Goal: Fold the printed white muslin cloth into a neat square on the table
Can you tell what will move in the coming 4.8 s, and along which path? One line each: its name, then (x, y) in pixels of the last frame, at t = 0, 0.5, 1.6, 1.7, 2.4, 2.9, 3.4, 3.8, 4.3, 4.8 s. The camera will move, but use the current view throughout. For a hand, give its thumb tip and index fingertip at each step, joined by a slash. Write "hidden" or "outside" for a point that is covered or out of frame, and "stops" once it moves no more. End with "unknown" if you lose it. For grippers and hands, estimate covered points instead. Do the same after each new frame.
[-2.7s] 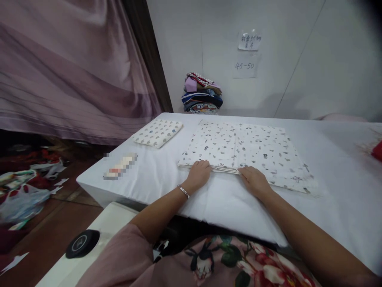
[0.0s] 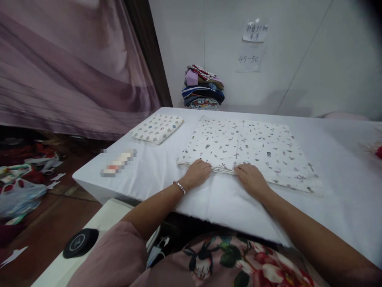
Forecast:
white printed muslin cloth: (247, 146) (247, 146) (245, 148) (246, 148) (244, 147) (244, 145) (237, 143) stops
left hand: (210, 172)/(210, 173) (210, 171)/(214, 169) (179, 169)/(181, 161) (178, 168)/(179, 161) (174, 165)/(176, 163) (201, 163)/(203, 156) (210, 172)/(212, 160) (207, 175)/(213, 160) (208, 173)/(211, 163) (209, 168)/(210, 163)
right hand: (240, 174)/(234, 170) (239, 174)/(234, 173) (221, 172)/(216, 170) (221, 172)/(216, 170) (217, 173)/(214, 173) (215, 171)/(213, 171) (227, 154)/(222, 150) (229, 136)/(233, 131) (227, 128)/(233, 125) (201, 128)/(205, 123)

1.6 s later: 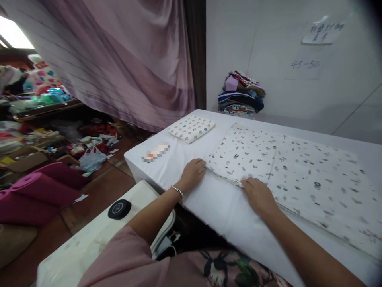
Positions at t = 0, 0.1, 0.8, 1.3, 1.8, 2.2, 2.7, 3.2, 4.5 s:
white printed muslin cloth: (284, 168) (285, 168) (283, 167) (283, 164) (273, 160) stops
left hand: (205, 171)/(208, 164) (204, 171)/(205, 164) (200, 166)/(202, 164) (228, 172)/(232, 165) (235, 184)/(240, 172) (232, 186)/(241, 171) (233, 183)/(237, 174) (234, 179)/(237, 174) (232, 183)/(240, 172)
right hand: (248, 187)/(242, 183) (248, 187)/(242, 183) (243, 187)/(240, 186) (241, 184)/(239, 184) (260, 170)/(254, 164) (264, 149)/(269, 145) (263, 140)/(270, 137) (233, 134)/(237, 130) (308, 158)/(317, 155)

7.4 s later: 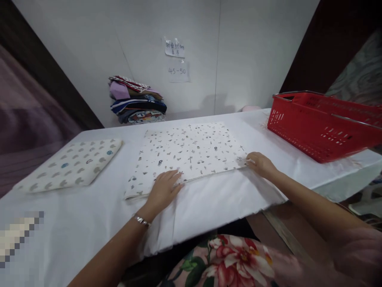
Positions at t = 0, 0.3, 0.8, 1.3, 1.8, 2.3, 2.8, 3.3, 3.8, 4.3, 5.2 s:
left hand: (183, 185)/(182, 175) (207, 176)/(208, 173) (209, 171)/(208, 172) (210, 172)/(209, 171) (208, 169)/(209, 169) (215, 174)/(215, 173) (216, 173)/(218, 174) (223, 174)/(225, 172) (226, 173)/(227, 173) stops
right hand: (248, 162)/(245, 161) (236, 168)/(232, 169) (236, 167)/(231, 167) (236, 166)/(232, 165) (237, 168)/(232, 165) (238, 169)/(233, 169) (237, 167)/(235, 169) (241, 170)/(239, 172) (242, 170)/(240, 172) (239, 173)/(236, 169) (251, 163)/(255, 166)

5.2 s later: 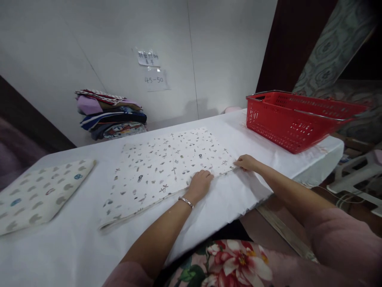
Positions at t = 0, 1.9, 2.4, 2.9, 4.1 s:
white printed muslin cloth: (169, 166) (181, 162) (176, 161) stops
left hand: (209, 180)/(213, 179) (92, 239)/(98, 220) (96, 234)/(103, 220) (108, 214)/(105, 210) (107, 203)/(108, 201)

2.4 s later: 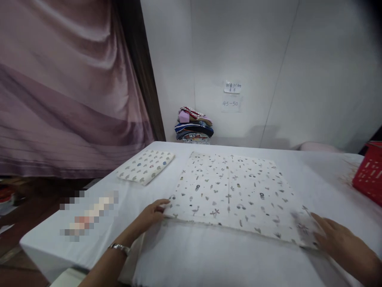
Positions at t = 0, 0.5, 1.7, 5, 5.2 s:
white printed muslin cloth: (235, 185) (234, 185) (233, 187) (263, 190) (266, 189)
left hand: (165, 213)/(169, 203) (172, 200)/(171, 195) (176, 193)/(175, 189) (258, 164)/(258, 164) (239, 174)/(241, 172)

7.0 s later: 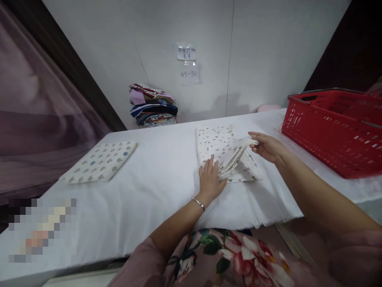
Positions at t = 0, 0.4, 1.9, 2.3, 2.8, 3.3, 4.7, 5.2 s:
white printed muslin cloth: (223, 151) (224, 152) (220, 154) (215, 155) (196, 160) (197, 156) (196, 159) (198, 159)
left hand: (225, 180)/(219, 162) (209, 178)/(209, 163) (200, 185)/(201, 176) (179, 173)/(182, 167) (155, 168)/(156, 163) (202, 186)/(199, 183) (182, 202)/(195, 187) (188, 192)/(196, 186)
right hand: (252, 138)/(250, 134) (251, 135)/(250, 131) (256, 175)/(255, 166) (239, 186)/(239, 188) (234, 161)/(231, 158) (225, 158)/(218, 157) (237, 143)/(241, 140) (232, 135)/(235, 135)

